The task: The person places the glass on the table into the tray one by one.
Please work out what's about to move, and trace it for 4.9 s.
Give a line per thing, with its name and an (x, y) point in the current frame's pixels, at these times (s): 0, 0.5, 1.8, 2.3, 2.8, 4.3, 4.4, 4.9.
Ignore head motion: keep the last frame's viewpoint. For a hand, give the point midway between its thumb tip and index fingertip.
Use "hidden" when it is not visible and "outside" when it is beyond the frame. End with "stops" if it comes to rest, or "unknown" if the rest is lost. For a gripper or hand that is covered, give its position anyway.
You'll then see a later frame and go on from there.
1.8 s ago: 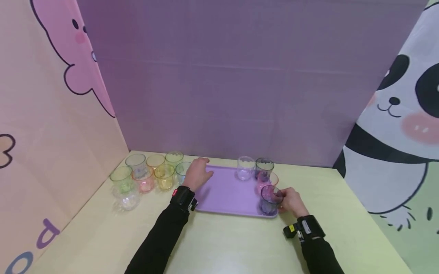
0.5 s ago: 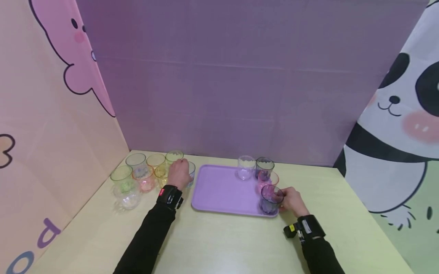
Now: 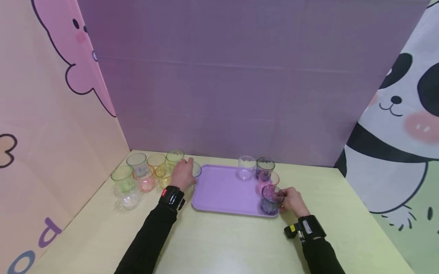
light blue glass: (193, 174) (199, 171) (234, 179) (242, 180) (245, 182) stops
left hand: (195, 172) (200, 165) (241, 176) (247, 177) (247, 179) (244, 180) (241, 179) (231, 176)

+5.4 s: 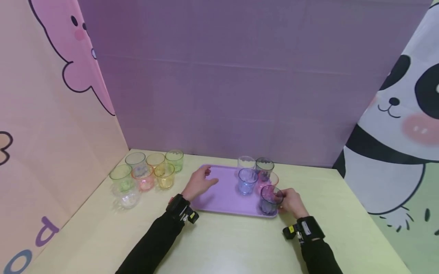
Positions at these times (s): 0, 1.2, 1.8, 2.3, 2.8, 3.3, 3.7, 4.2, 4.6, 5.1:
yellow glass: (165, 176) (165, 175) (166, 175) (171, 175) (174, 176) (180, 177) (188, 178) (203, 183) (219, 187) (232, 192)
left hand: (215, 172) (176, 169) (171, 171) (175, 171) (176, 172) (183, 172) (193, 170) (207, 177) (223, 185) (236, 191)

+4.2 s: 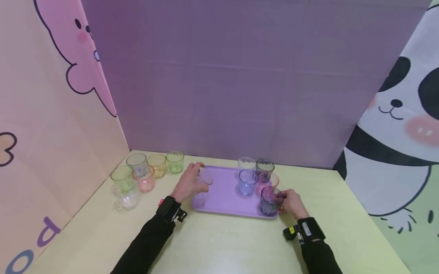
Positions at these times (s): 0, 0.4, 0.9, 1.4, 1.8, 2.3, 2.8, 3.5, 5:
yellow glass: (203, 183) (220, 188) (232, 193) (242, 196) (245, 198) (248, 199) stops
left hand: (207, 177) (224, 185) (236, 191) (245, 195) (247, 196) (250, 199) (251, 200) (247, 198) (192, 159)

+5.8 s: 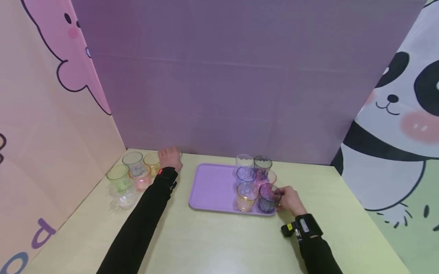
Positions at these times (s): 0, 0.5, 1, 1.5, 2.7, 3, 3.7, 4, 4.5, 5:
green glass: (175, 159) (182, 160) (190, 159) (208, 158) (225, 166) stops
left hand: (178, 155) (184, 157) (192, 155) (210, 155) (226, 163) (227, 161) (227, 162) (225, 163) (215, 163) (201, 159)

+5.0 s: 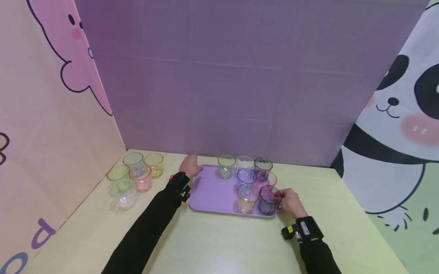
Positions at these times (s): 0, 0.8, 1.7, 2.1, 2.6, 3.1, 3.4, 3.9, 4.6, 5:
yellow glass: (154, 165) (154, 165) (166, 164) (170, 163) (184, 163) (192, 164) (196, 168) (208, 171) (219, 178) (225, 181)
left hand: (202, 161) (171, 155) (163, 156) (171, 158) (185, 158) (193, 160) (198, 164) (209, 168) (222, 175) (227, 179)

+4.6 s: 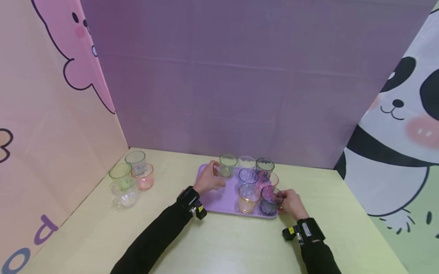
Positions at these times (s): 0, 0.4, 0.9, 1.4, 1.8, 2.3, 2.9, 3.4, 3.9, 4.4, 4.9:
left hand: (224, 175) (228, 178) (228, 178) (229, 178) (229, 178) (223, 178) (212, 174) (194, 168) (165, 164) (158, 169) (159, 168)

